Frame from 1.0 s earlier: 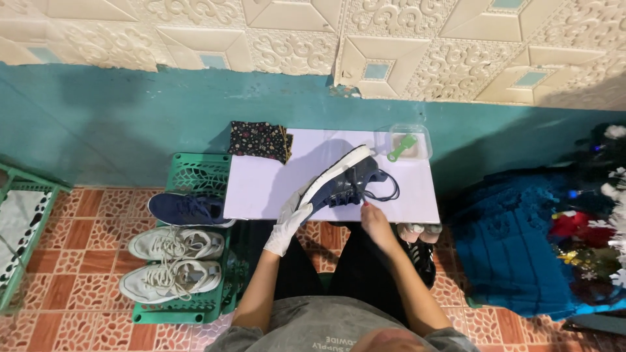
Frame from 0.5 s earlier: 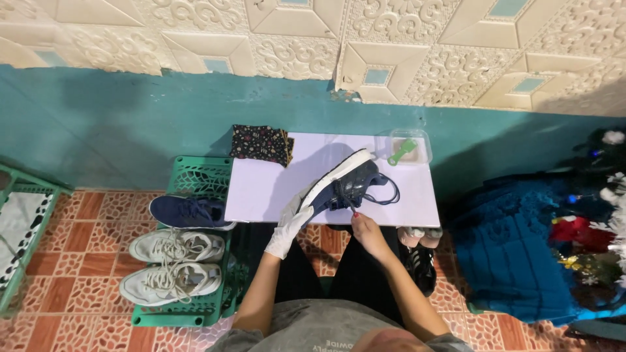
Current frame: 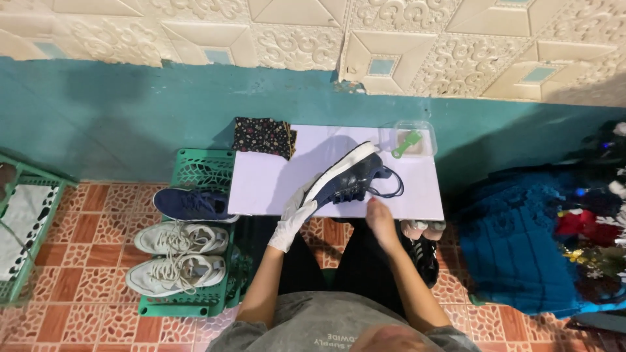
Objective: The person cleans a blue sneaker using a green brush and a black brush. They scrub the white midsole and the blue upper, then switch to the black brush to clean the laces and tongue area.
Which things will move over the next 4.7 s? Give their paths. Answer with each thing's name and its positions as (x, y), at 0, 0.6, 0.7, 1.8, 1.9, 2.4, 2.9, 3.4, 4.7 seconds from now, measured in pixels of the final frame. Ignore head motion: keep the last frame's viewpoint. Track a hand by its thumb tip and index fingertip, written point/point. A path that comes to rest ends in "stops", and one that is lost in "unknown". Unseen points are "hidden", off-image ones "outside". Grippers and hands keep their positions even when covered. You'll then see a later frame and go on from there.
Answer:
black brush with red handle: (370, 194) (376, 190) (365, 191) (338, 208) (354, 194) (344, 199) (327, 211) (335, 204) (350, 189)
right hand: (373, 201)/(367, 211) (374, 199)/(375, 207) (366, 204)/(365, 214) (345, 217)/(350, 230) (360, 203)/(360, 221) (349, 206)/(347, 220) (333, 222)/(329, 235) (343, 214)/(341, 227) (354, 196)/(354, 213)

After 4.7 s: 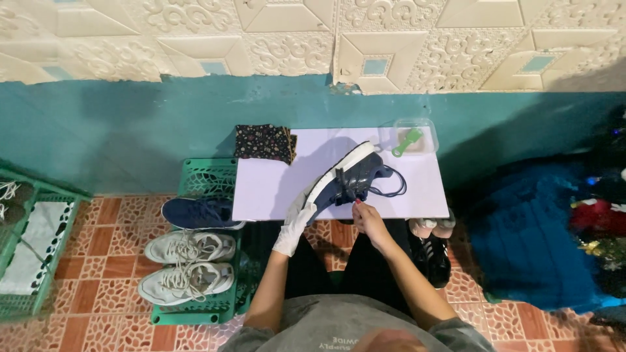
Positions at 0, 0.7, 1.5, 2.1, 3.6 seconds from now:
black brush with red handle: (351, 193) (347, 196) (345, 201) (345, 204) (331, 214)
right hand: (356, 199)/(357, 216) (354, 205)/(355, 220) (351, 208)/(350, 225) (351, 210)/(352, 228) (339, 219)/(343, 236)

